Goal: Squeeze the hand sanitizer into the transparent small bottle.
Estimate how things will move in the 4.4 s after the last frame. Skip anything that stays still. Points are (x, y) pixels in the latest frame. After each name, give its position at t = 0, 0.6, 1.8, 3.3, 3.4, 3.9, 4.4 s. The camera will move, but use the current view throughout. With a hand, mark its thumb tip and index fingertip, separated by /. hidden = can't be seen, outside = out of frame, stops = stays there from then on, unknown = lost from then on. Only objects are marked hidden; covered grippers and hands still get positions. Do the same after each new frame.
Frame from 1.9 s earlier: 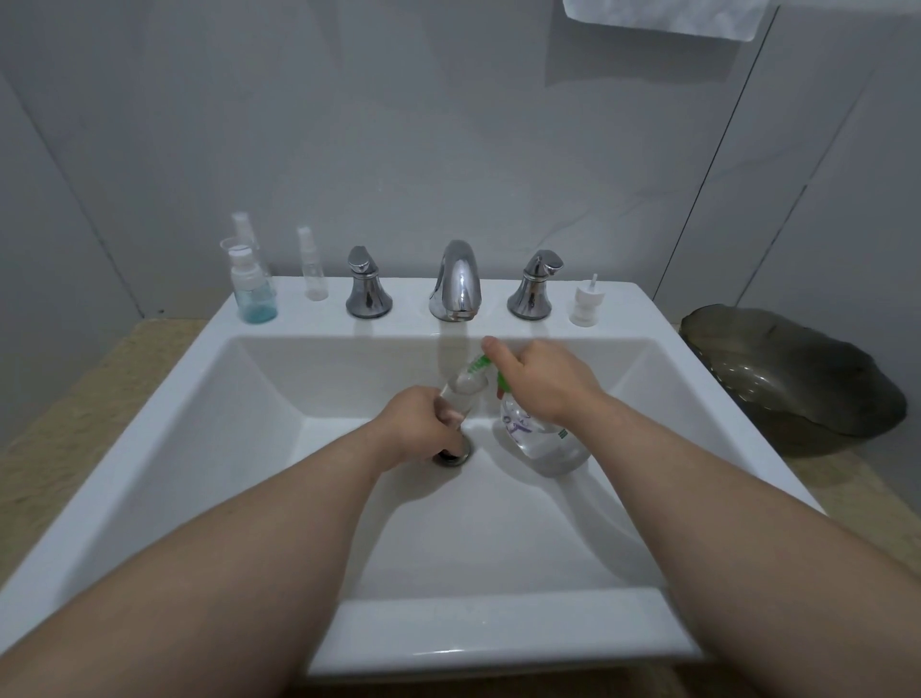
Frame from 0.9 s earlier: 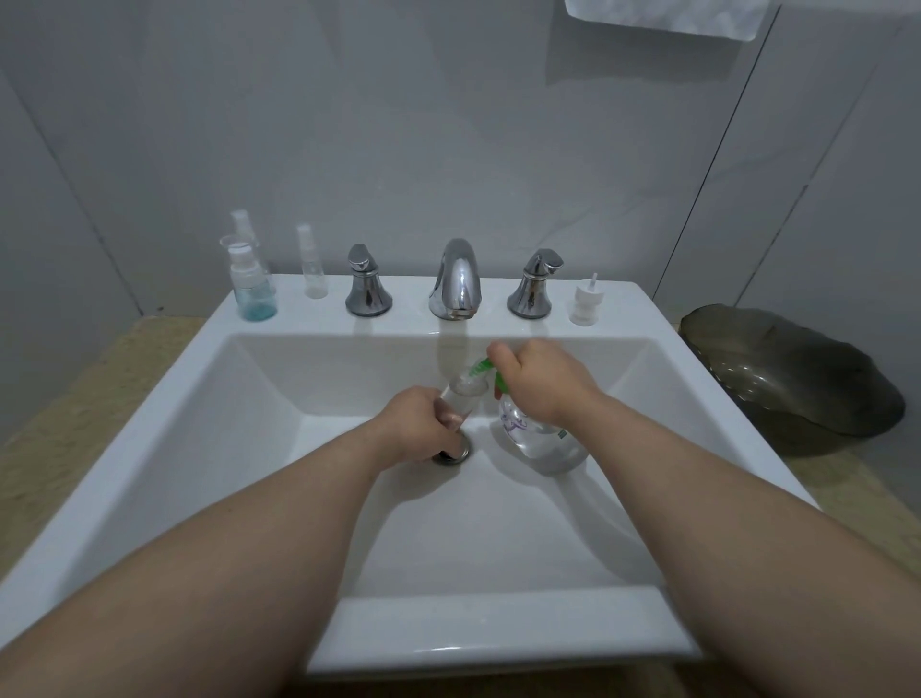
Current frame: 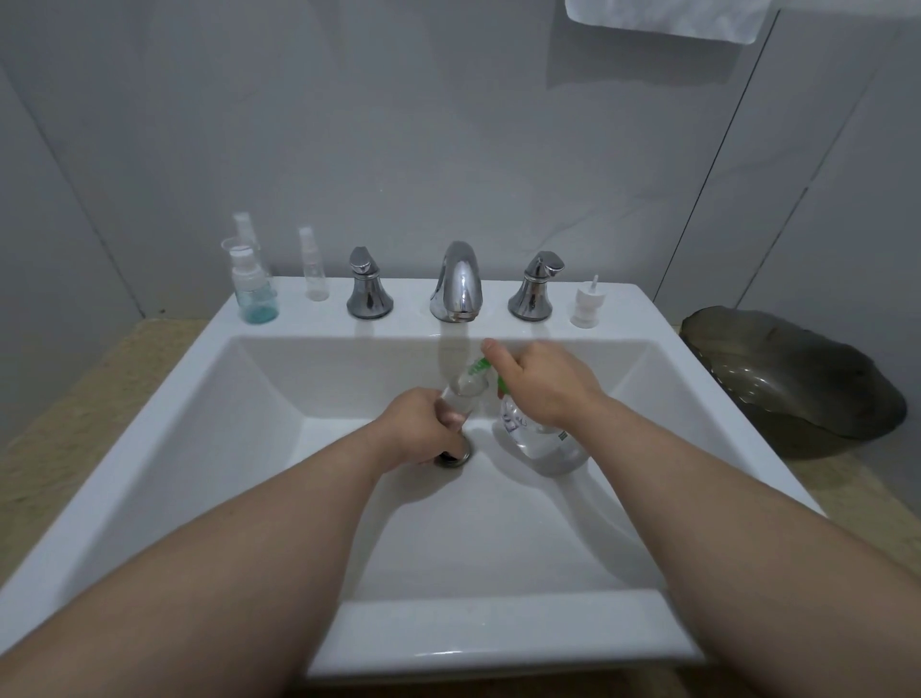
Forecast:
right hand: (485, 339)/(512, 398) (484, 339)/(495, 375) (487, 334)/(507, 399) (501, 338)/(506, 389) (505, 339)/(506, 387) (511, 348)/(509, 392) (492, 333)/(509, 394)

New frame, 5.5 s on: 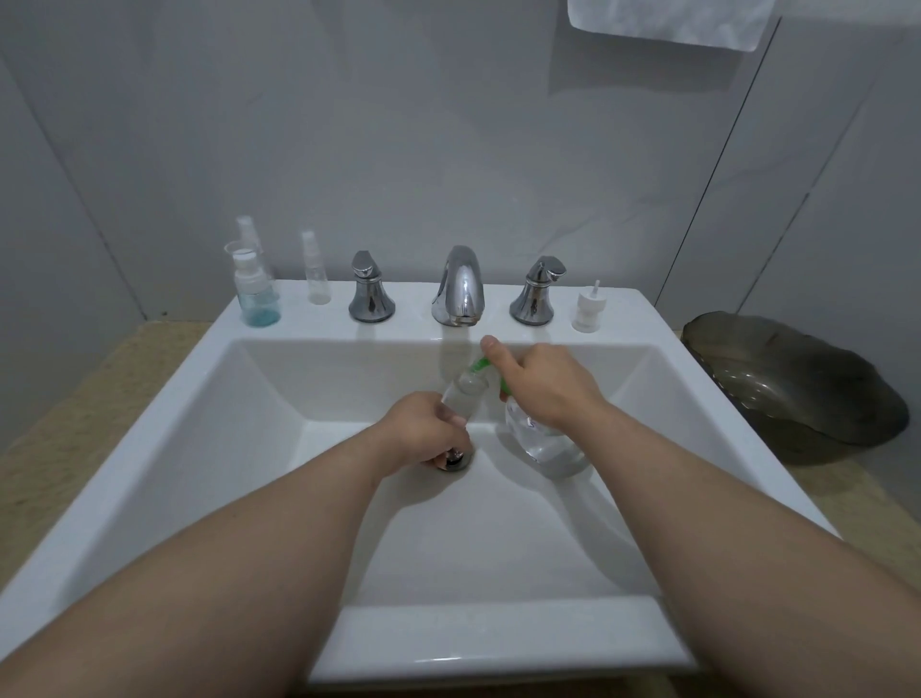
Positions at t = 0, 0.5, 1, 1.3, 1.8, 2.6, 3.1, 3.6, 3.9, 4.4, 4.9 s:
clear hand sanitizer bottle with green pump: (541, 430) (542, 429) (527, 412) (519, 409) (517, 411) stops
right hand: (488, 336)/(510, 401) (509, 361)/(514, 379) (493, 423)/(493, 331) (493, 422)/(485, 335) (499, 421)/(490, 344) (497, 421)/(488, 360) (497, 424)/(484, 353) (496, 423)/(481, 349) (496, 423)/(480, 348) (496, 424)/(483, 357) (497, 424)/(484, 360)

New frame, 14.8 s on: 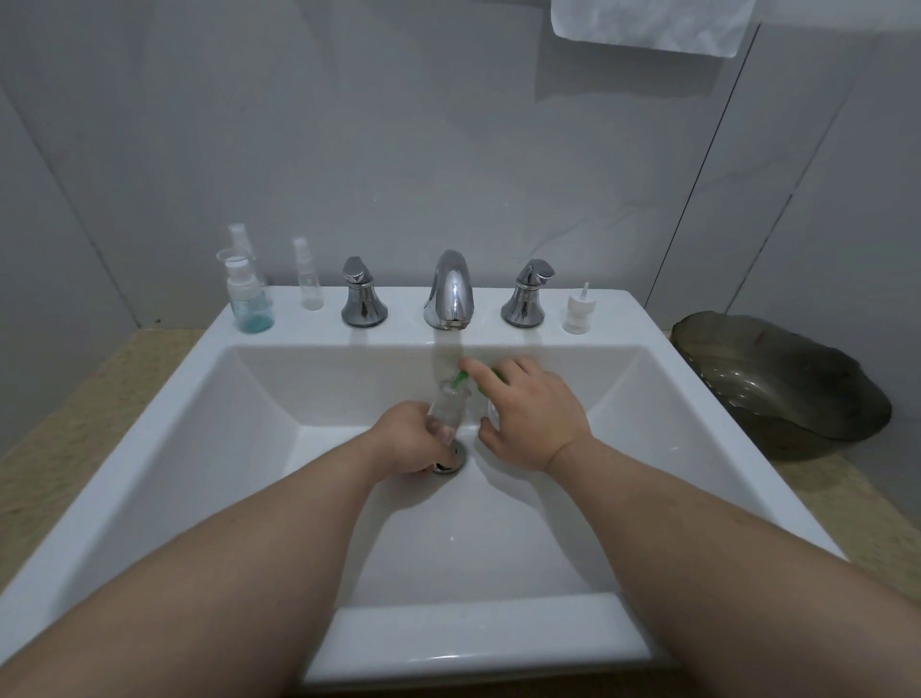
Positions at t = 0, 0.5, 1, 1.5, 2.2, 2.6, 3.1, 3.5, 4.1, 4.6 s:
clear hand sanitizer bottle with green pump: (502, 414) (503, 414) (502, 415) (502, 415) (536, 416) (547, 427) stops
small open transparent bottle: (446, 413) (447, 412) (446, 411) (448, 412) (465, 400) (477, 399) (480, 401) (476, 399) stops
left hand: (448, 454)/(437, 444) (449, 454)/(435, 442) (449, 456)/(438, 442) (447, 453)/(438, 442) (463, 453)/(461, 432) (483, 448)/(473, 429) (488, 447)/(472, 428) (486, 444)/(471, 422) (483, 443)/(471, 425) (482, 448)/(472, 434)
right hand: (487, 425)/(470, 360) (488, 426)/(472, 364) (489, 427)/(471, 361) (487, 425)/(470, 361) (506, 341)/(518, 390) (513, 328)/(510, 397) (519, 343)/(517, 388) (507, 334)/(519, 391) (501, 336)/(519, 386) (510, 345)/(513, 389)

